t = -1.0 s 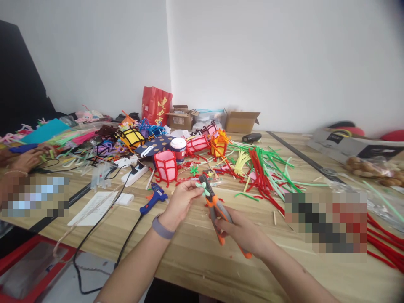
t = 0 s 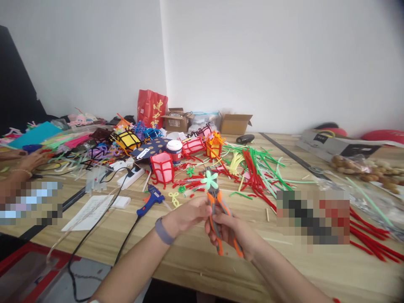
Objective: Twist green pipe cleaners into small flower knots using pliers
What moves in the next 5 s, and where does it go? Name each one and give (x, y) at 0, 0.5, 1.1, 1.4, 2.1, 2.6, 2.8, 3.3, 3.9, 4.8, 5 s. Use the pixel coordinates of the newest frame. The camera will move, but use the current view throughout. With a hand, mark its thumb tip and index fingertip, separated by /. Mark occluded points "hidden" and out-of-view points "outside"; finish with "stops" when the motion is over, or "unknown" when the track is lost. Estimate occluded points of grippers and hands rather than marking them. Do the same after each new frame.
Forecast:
orange and gray pliers: (217, 205) (211, 225) (222, 206) (219, 212) (220, 224) (224, 229) (217, 239) (216, 219) (218, 202) (217, 204) (221, 204)
light green pipe cleaner flower: (210, 180) (203, 198) (212, 183) (210, 191) (207, 206) (214, 198) (207, 203) (207, 192) (203, 180) (208, 182) (212, 181)
left hand: (212, 206)/(220, 211) (232, 223)/(221, 234) (203, 193)/(203, 188) (211, 191)/(206, 186) (210, 206)/(208, 206) (193, 204)/(210, 196) (227, 244)/(227, 245) (228, 231)/(228, 213) (208, 184)/(204, 179) (210, 192)/(210, 184) (204, 187)/(204, 193)
right hand: (210, 217)/(207, 218) (208, 253)/(207, 274) (216, 221)/(212, 224) (214, 226)/(210, 226) (218, 246)/(217, 252) (220, 241)/(214, 249) (209, 257)/(207, 262) (206, 232)/(212, 242) (212, 207)/(210, 213) (210, 210)/(210, 214) (216, 208)/(212, 213)

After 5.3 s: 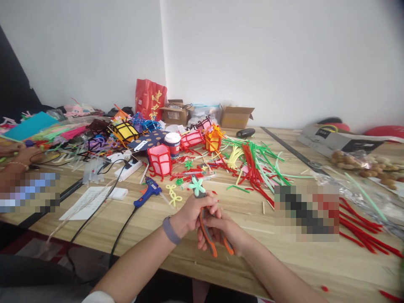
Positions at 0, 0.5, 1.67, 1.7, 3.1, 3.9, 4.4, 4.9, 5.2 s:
orange and gray pliers: (206, 215) (206, 213) (217, 198) (217, 198) (214, 201) (216, 196) (215, 197) (220, 195) (233, 200)
left hand: (218, 199)/(210, 208) (224, 201)/(212, 209) (206, 186)/(201, 183) (206, 185)/(201, 183) (203, 186)/(199, 187) (204, 186)/(203, 179) (204, 184)/(198, 181) (203, 183)/(200, 177) (201, 180)/(196, 181)
right hand: (202, 220)/(200, 225) (196, 223)/(203, 229) (216, 203)/(214, 197) (216, 203)/(213, 197) (211, 211)/(214, 217) (218, 203)/(215, 192) (211, 207)/(210, 211) (214, 203)/(210, 203) (228, 197)/(228, 202)

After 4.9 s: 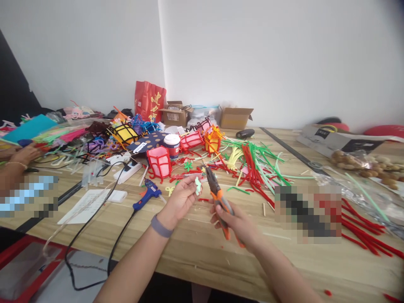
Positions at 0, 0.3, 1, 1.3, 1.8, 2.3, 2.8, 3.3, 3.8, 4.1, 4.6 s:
orange and gray pliers: (219, 197) (231, 202) (239, 211) (245, 217) stops
light green pipe cleaner flower: (198, 185) (198, 184) (208, 194) (209, 192) (208, 197) (208, 198) (209, 194) (209, 198) (207, 200) (207, 201) (208, 193)
left hand: (201, 185)/(198, 178) (199, 182)/(195, 183) (212, 195)/(212, 193) (213, 195)/(212, 191) (210, 199)/(214, 198) (212, 201)/(215, 200) (211, 195)/(213, 195) (215, 202)/(213, 199) (212, 200)/(212, 203) (212, 202)/(210, 203) (210, 195)/(209, 191)
right hand: (213, 205)/(209, 205) (227, 198)/(227, 204) (211, 195)/(213, 203) (212, 195)/(213, 203) (213, 201)/(213, 207) (213, 202)/(214, 212) (211, 197)/(212, 202) (215, 202)/(214, 209) (214, 200)/(213, 203) (214, 202)/(213, 209) (213, 197)/(212, 199)

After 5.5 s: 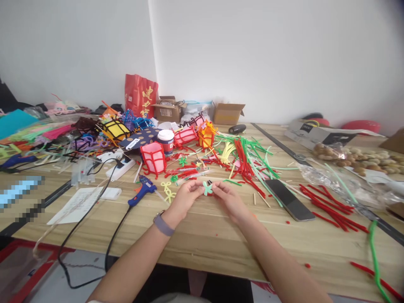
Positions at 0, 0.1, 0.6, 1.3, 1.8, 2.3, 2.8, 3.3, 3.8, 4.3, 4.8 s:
light green pipe cleaner flower: (207, 188) (207, 190) (204, 190) (206, 191) (207, 186) (183, 177) (174, 180) (165, 183) stops
black smartphone: (290, 199) (290, 199) (290, 199) (290, 199) (290, 199) (290, 199) (286, 196) (289, 177) (289, 180) (283, 180) (284, 176)
left hand: (207, 188)/(206, 185) (207, 188)/(207, 188) (206, 191)/(206, 190) (203, 191)/(208, 187) (211, 191)/(209, 185) (185, 178)/(184, 176) (186, 175)/(185, 171) (209, 195)/(212, 191) (206, 198)/(207, 197) (206, 200)/(207, 203) (209, 206)/(210, 210)
right hand: (211, 186)/(211, 190) (209, 188)/(209, 192) (207, 190)/(209, 194) (211, 192)/(207, 192) (209, 186)/(209, 188) (229, 176)/(226, 180) (276, 198)/(286, 192) (275, 184)/(301, 178) (274, 184)/(305, 178) (270, 186)/(296, 179) (272, 183)/(298, 173)

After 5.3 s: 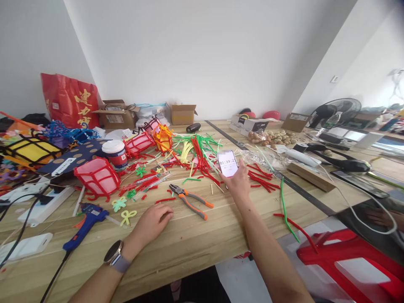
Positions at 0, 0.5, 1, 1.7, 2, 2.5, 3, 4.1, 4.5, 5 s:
black smartphone: (228, 165) (224, 178) (227, 183) stops
left hand: (172, 213)/(173, 217) (172, 213)/(174, 217) (172, 215)/(174, 218) (172, 216)/(173, 219) (173, 216)/(174, 219) (175, 217)/(176, 218) (178, 219)/(176, 217) stops
right hand: (221, 173)/(239, 160) (218, 181)/(235, 168) unknown

